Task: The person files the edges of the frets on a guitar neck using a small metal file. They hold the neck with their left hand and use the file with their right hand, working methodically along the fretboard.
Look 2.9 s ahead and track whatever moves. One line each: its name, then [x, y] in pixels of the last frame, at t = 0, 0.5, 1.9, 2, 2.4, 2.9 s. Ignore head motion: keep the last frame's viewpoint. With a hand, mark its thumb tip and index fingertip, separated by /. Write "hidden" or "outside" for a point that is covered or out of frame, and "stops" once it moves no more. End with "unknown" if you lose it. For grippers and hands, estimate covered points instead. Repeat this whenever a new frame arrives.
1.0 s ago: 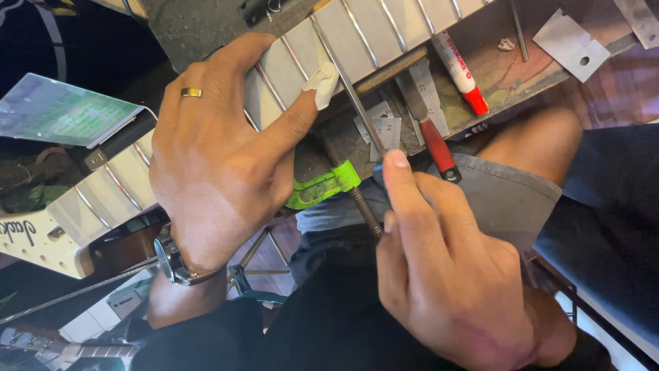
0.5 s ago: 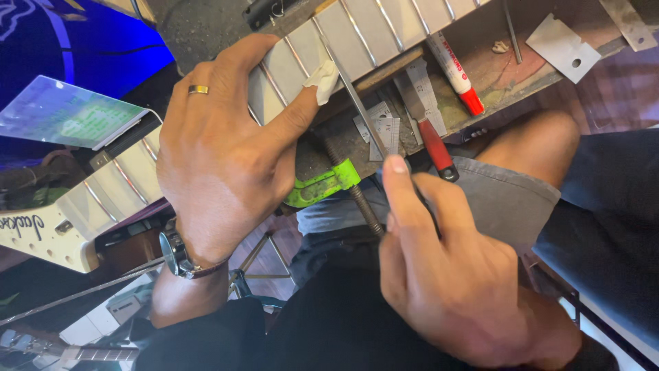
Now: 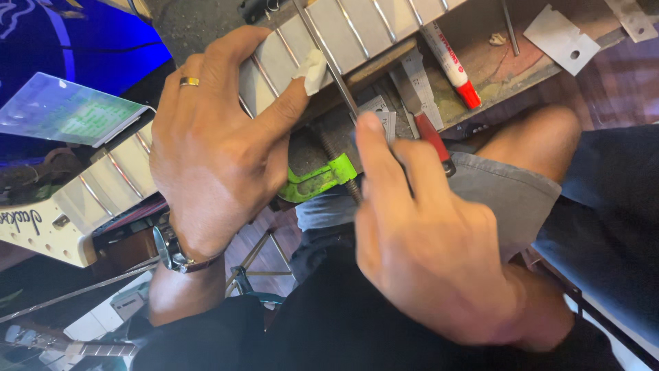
metal fret file with blue-black handle: [350, 103] [374, 137] [391, 168] [386, 160] [388, 166] [380, 157]
left hand: [267, 105]/[301, 82] [271, 107]/[301, 76] [270, 113]/[306, 89] [269, 108]/[305, 87] [270, 110]/[305, 86] [267, 109]/[304, 103]
right hand: [375, 185]/[367, 118] [401, 202]/[389, 151] [421, 217]/[392, 186] [416, 222]/[393, 178] [406, 227]/[403, 181] [397, 218]/[390, 175]

